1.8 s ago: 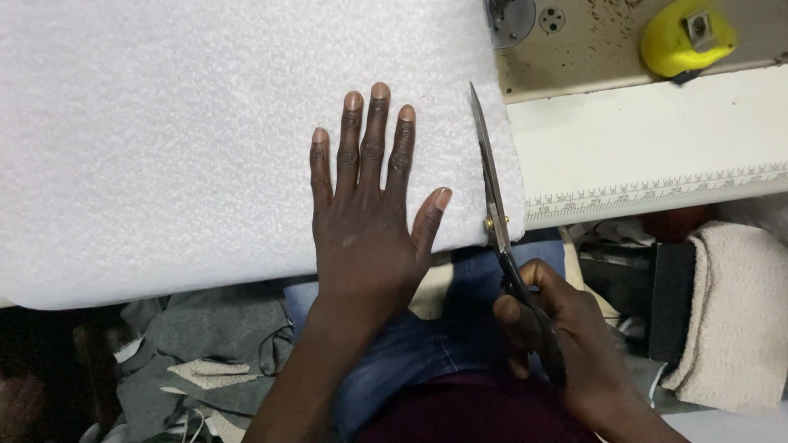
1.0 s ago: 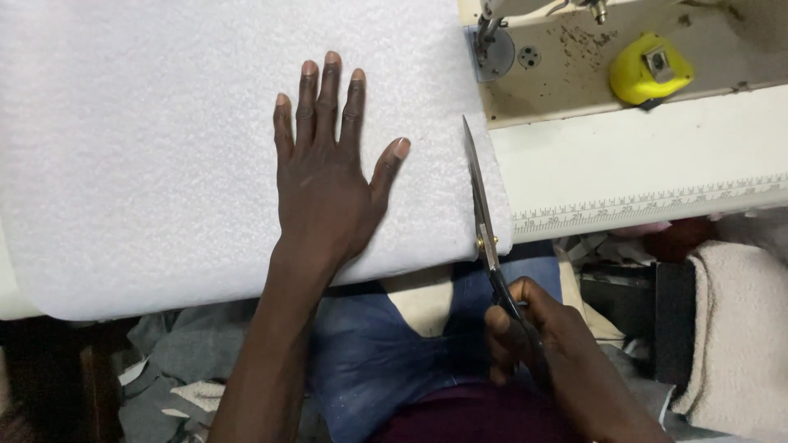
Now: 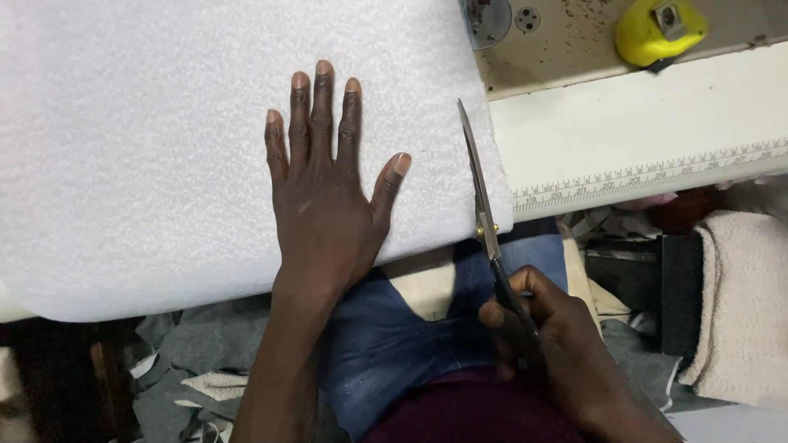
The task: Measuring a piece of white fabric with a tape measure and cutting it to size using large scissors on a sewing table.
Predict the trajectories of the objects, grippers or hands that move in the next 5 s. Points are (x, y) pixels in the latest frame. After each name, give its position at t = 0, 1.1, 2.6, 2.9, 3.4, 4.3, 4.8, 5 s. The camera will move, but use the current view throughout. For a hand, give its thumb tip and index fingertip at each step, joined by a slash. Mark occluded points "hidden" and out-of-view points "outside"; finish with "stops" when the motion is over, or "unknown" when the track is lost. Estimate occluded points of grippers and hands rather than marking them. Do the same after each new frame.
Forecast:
large black-handled scissors: (489, 236) (487, 229) stops
white fabric piece: (240, 148) (239, 149) (239, 158) (241, 157) (242, 155) (236, 153) (224, 153) (225, 159)
left hand: (405, 155)/(353, 78) (408, 178)/(359, 101) (402, 137)/(350, 61) (404, 138)/(351, 61) (408, 154)/(354, 75) (406, 168)/(354, 88) (393, 101)/(338, 25) (396, 118)/(342, 42)
right hand: (480, 306)/(506, 320) (482, 296)/(512, 317) (482, 298)/(503, 311) (479, 296)/(506, 316) (487, 288)/(506, 310) (475, 288)/(507, 311) (486, 293)/(504, 315) (488, 296)/(504, 314)

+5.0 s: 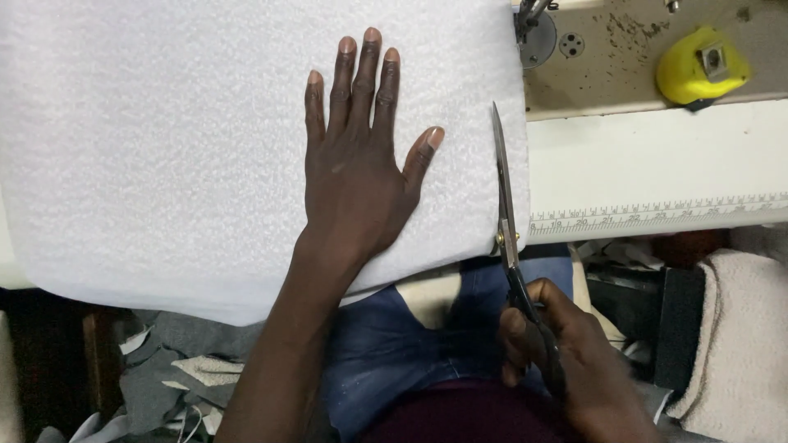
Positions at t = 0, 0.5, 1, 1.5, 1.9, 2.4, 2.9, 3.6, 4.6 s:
large black-handled scissors: (508, 244) (512, 252) (510, 240) (508, 225) (504, 248) (501, 249) (504, 243) (507, 237) (507, 221)
white fabric piece: (264, 151) (282, 159) (269, 145) (275, 139) (267, 140) (268, 150) (272, 142) (275, 147) (270, 157)
left hand: (438, 130)/(394, 48) (444, 150)/(400, 70) (445, 151)/(401, 69) (444, 151)/(401, 67) (444, 175)/(402, 92) (442, 174)/(403, 122) (449, 116)/(399, 38) (453, 132)/(403, 54) (458, 156)/(409, 77)
right hand: (505, 315)/(519, 335) (499, 322)/(520, 340) (502, 305)/(517, 326) (496, 284)/(519, 316) (490, 314)/(516, 335) (490, 315)/(509, 334) (500, 309)/(510, 324) (500, 300)/(512, 322) (496, 282)/(513, 309)

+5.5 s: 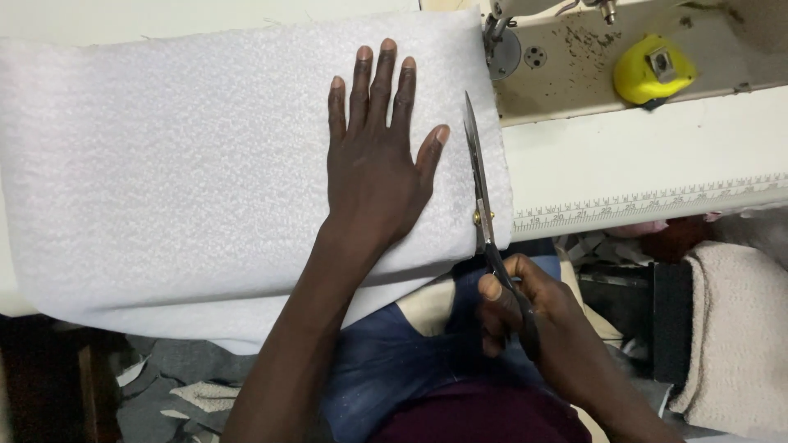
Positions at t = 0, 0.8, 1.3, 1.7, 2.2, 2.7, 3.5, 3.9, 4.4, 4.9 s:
large black-handled scissors: (485, 224) (483, 212) (486, 217) (483, 204) (483, 204) (482, 202) (477, 183) (474, 167) (471, 147) (469, 148)
white fabric piece: (252, 178) (263, 184) (264, 189) (264, 191) (261, 191) (253, 207) (248, 206) (243, 199) (237, 201) (232, 202)
left hand: (442, 127)/(409, 57) (445, 151)/(412, 83) (447, 157)/(415, 88) (446, 165)/(417, 97) (447, 167)/(415, 98) (448, 169)/(417, 96) (446, 170)/(414, 97) (445, 167)/(412, 92) stops
right hand: (480, 278)/(500, 305) (475, 269)/(502, 297) (474, 273)/(502, 304) (475, 261)/(502, 290) (477, 259)/(505, 290) (471, 255)/(498, 284) (470, 225)/(498, 264) (467, 208)/(497, 246) (468, 183)/(491, 235) (465, 180)/(494, 226)

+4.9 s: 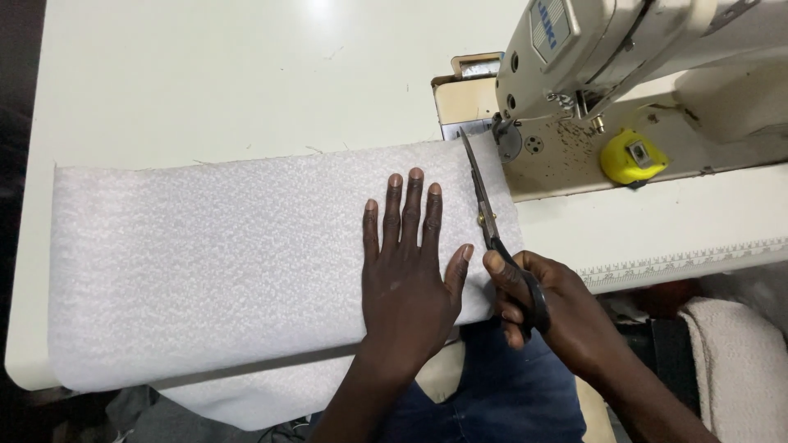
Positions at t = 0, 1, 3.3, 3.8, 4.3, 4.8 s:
large black-handled scissors: (489, 226) (539, 282) hidden hidden hidden (562, 336)
white fabric piece: (281, 277) (277, 266) (307, 133) (269, 171) (263, 206) (270, 220)
left hand: (467, 244)/(437, 183) (448, 194)/(418, 136) outside (194, 111)/(168, 61) (142, 158)/(84, 140) (163, 202)/(111, 167)
right hand: (488, 254)/(515, 295) (537, 357)/(576, 359) unknown

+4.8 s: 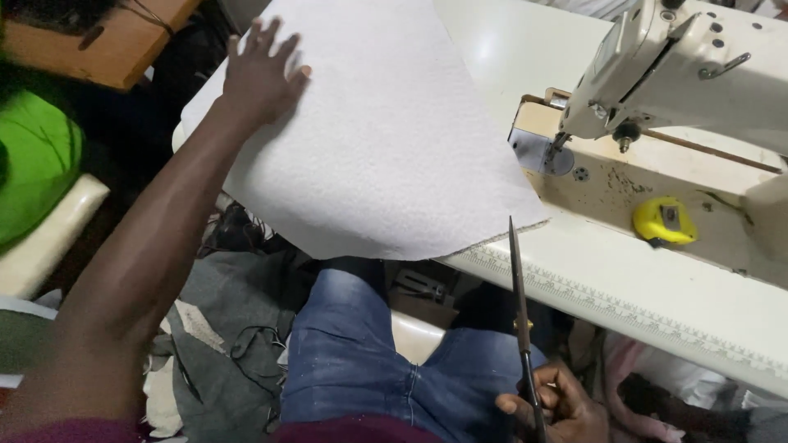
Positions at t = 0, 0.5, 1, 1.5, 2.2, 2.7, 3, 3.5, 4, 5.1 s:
large black-handled scissors: (523, 330) (516, 308) (503, 304) (499, 316) (525, 323) (522, 277) (515, 288) (562, 299) (585, 315) (490, 331)
white fabric piece: (357, 129) (347, 112) (358, 89) (374, 75) (396, 89) (389, 100) (385, 103) (362, 117) (353, 110) (332, 108)
left hand: (306, 72)/(291, 41) (319, 80)/(317, 47) (333, 48)/(307, 27) (381, 39)/(344, 23) (405, 58)/(375, 37) (346, 92)/(329, 56) (332, 102)/(318, 63) (300, 111)/(292, 71) (325, 119)/(321, 76) (485, 185)/(485, 137)
right hand: (498, 399)/(527, 403) (489, 372)/(520, 381) (479, 368)/(508, 372) (472, 381)/(505, 385) (523, 401)/(527, 391) (497, 347)/(518, 342) (492, 363)/(514, 352) (531, 358)/(561, 367) (554, 371)/(574, 379) (482, 389)/(481, 404)

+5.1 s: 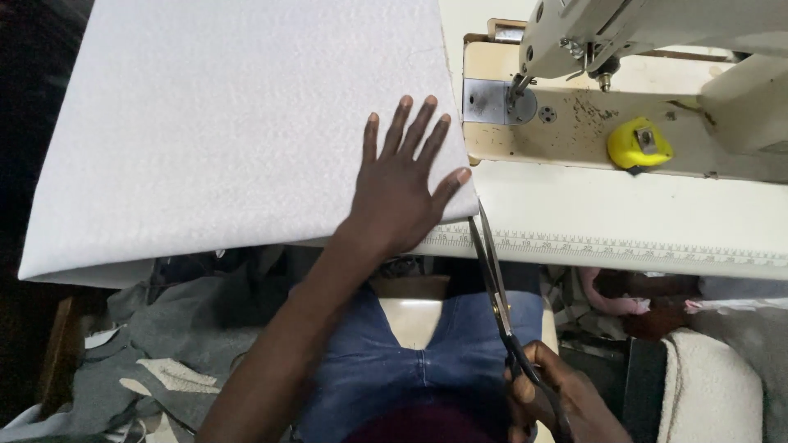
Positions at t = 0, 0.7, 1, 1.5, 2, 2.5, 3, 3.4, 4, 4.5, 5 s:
large black-handled scissors: (501, 311) (483, 303) (480, 298) (481, 298) (482, 291) (482, 281) (484, 285) (480, 263) (480, 264) (477, 243) (478, 244)
white fabric piece: (252, 123) (285, 114) (282, 118) (288, 121) (288, 120) (294, 116) (285, 115) (283, 104) stops
left hand: (465, 169)/(447, 109) (460, 173)/(458, 117) (458, 176)/(446, 121) (458, 178)/(446, 122) (459, 180)/(446, 123) (456, 180)/(446, 123) (456, 181)/(446, 123) (458, 177)/(443, 120) (458, 182)/(444, 124) stops
right hand: (513, 377)/(512, 384) (462, 370)/(489, 375) (463, 372)/(488, 363) (456, 361)/(490, 372) (456, 359)/(497, 367) (457, 341)/(501, 360) (466, 353)/(498, 363) (458, 319)/(497, 337) (459, 320)/(495, 336) (457, 293)/(493, 316) (457, 296)/(494, 318)

